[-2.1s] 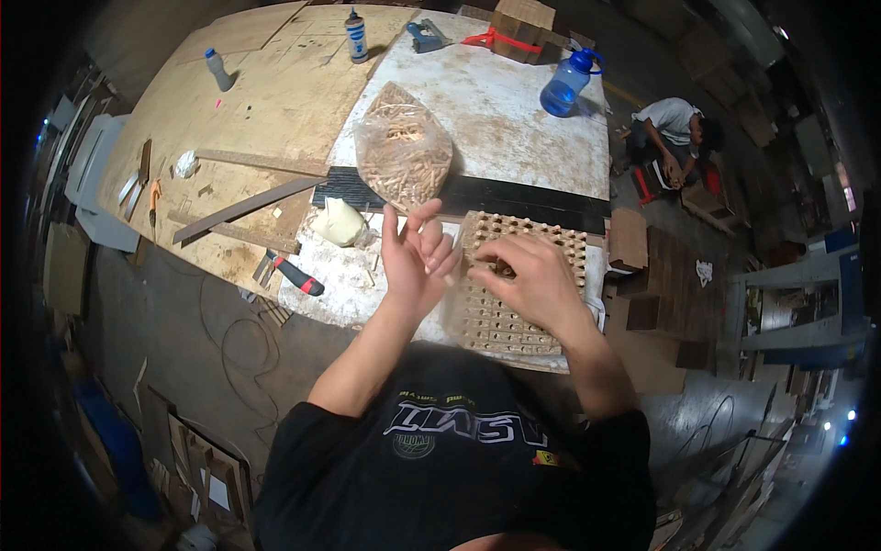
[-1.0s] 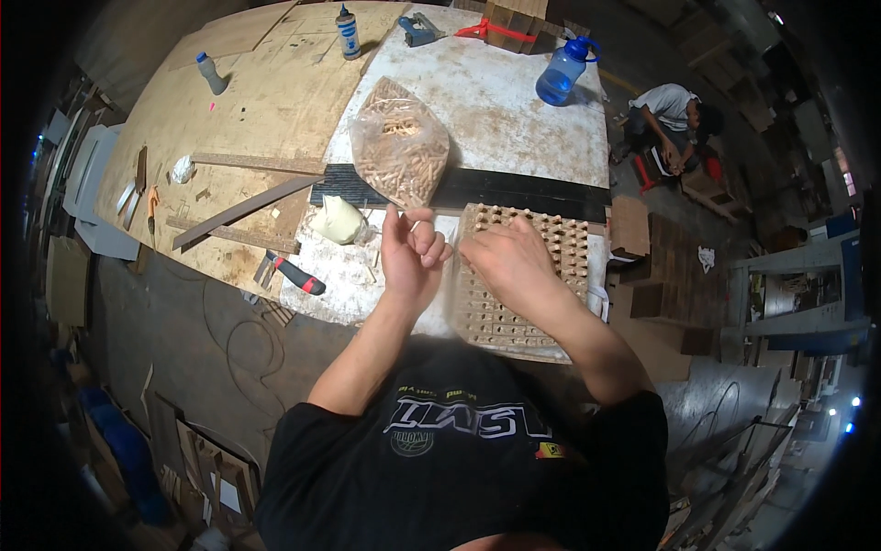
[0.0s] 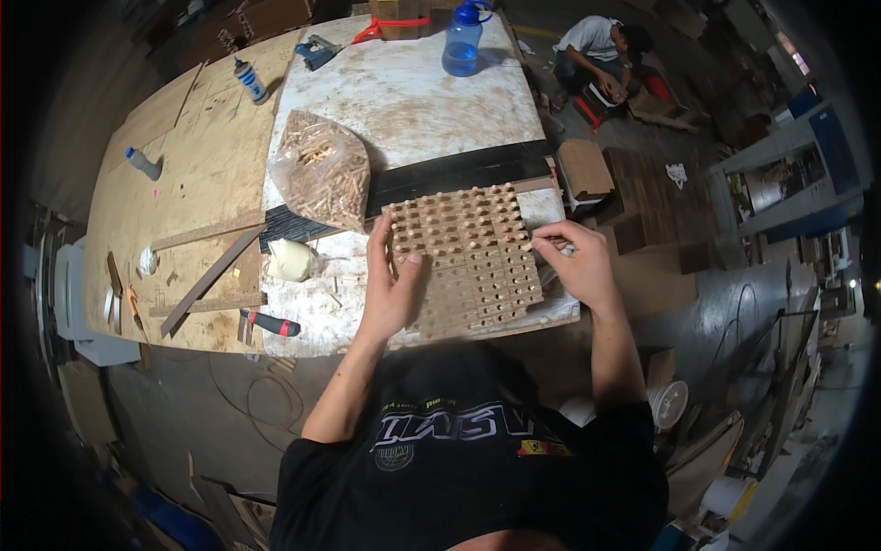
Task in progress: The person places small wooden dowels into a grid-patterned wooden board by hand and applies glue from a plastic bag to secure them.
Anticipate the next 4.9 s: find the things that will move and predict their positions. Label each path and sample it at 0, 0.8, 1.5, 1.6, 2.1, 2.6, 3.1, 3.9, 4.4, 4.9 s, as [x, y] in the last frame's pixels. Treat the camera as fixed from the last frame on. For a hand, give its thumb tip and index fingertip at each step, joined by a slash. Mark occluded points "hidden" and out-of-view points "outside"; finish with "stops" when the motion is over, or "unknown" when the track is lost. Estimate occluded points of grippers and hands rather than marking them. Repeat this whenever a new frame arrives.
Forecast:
handful of small wooden dowels: hidden hidden hidden hidden hidden hidden [285, 130] [365, 258] [376, 271] [388, 266]
small wooden dowel: hidden hidden hidden hidden hidden hidden hidden [451, 276] [455, 257] hidden
small wooden dowel: hidden hidden hidden hidden hidden hidden hidden [381, 269] [395, 285] [402, 282]
left hand: [416, 256]/[390, 218] [415, 257]/[393, 219] [323, 161]/[323, 160] [337, 173]/[326, 167] [341, 163]/[333, 152] [328, 150]/[318, 146] [299, 125]/[300, 129] [371, 239]/[384, 251] [386, 255]/[397, 267] [399, 259]/[411, 261]
right hand: [539, 240]/[538, 231] [526, 252]/[529, 243] [517, 260]/[518, 248] [521, 257]/[523, 246] [506, 257]/[511, 249] [501, 254]/[506, 247] [501, 256]/[505, 247] [466, 277]/[470, 269] [461, 262]/[465, 256] [408, 299]/[408, 282]

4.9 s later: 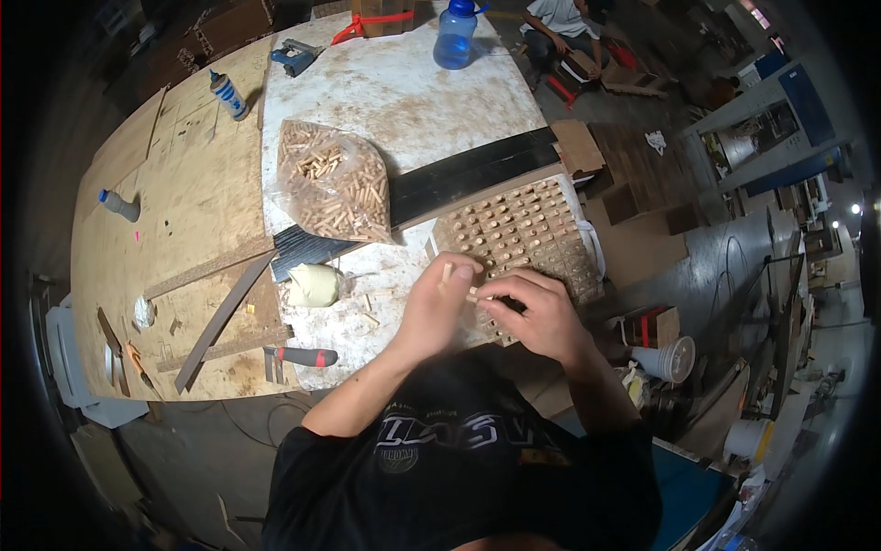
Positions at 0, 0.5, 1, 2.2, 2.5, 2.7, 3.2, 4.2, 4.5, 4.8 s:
handful of small wooden dowels: [453, 278] [433, 272] [438, 270] hidden hidden hidden hidden hidden hidden hidden
small wooden dowel: [474, 292] [510, 266] hidden hidden hidden hidden hidden hidden hidden hidden
small wooden dowel: hidden hidden hidden [469, 293] [493, 271] [482, 279] hidden hidden hidden hidden
left hand: [465, 270]/[475, 269] [452, 260]/[462, 265] [456, 254]/[469, 259] [479, 306]/[483, 294] [459, 287]/[468, 284] [458, 284]/[466, 282] [462, 297]/[462, 261] [493, 270]/[499, 265] [470, 234]/[489, 239] [491, 223]/[494, 211]
right hand: [485, 309]/[485, 292] [523, 264]/[526, 259] [478, 304]/[476, 286] [465, 302]/[460, 284] [502, 273]/[499, 258] [495, 279]/[489, 267] [476, 288]/[474, 271] [575, 237]/[579, 232] [561, 245]/[563, 235] [525, 292]/[521, 264]

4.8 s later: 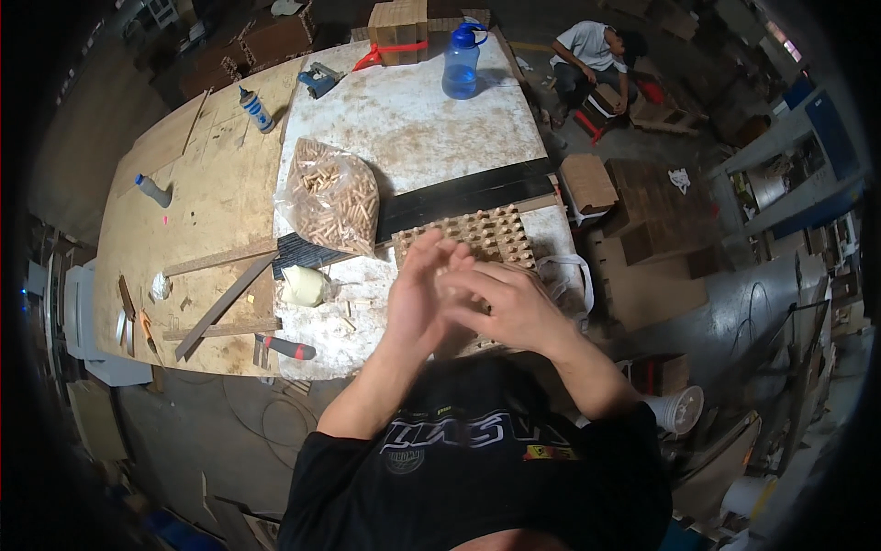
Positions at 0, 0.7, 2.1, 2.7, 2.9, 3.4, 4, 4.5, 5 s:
small wooden dowel: hidden hidden hidden hidden [490, 295] [533, 275] hidden hidden hidden
small wooden dowel: hidden hidden hidden hidden hidden hidden [485, 287] [522, 279] hidden
left hand: [430, 242]/[437, 232] [420, 250]/[443, 248] [422, 271]/[439, 236] [462, 267]/[467, 242] [483, 277]/[489, 256] [472, 269]/[487, 261] [436, 234]/[493, 234] [475, 272]/[490, 263] [487, 273]/[495, 264]
right hand: [452, 310]/[448, 282] [508, 272]/[511, 262] [502, 269]/[503, 260] [479, 290]/[477, 273] [486, 299]/[487, 288] [540, 274]/[543, 267] [483, 297]/[480, 279] [534, 279]/[533, 272] [531, 283]/[529, 280]

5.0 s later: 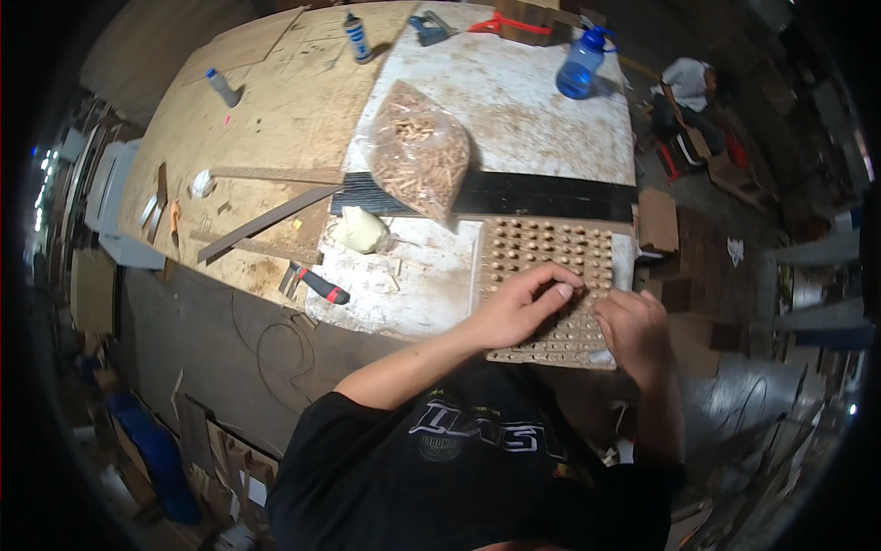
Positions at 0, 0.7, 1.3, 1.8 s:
left hand: [567, 290]/[576, 283] [545, 255]/[564, 267] [421, 137]/[412, 139] [425, 146]/[420, 137]
right hand: [600, 313]/[600, 309] [602, 306]/[608, 292] [587, 308]/[593, 303] [579, 297]/[587, 292]

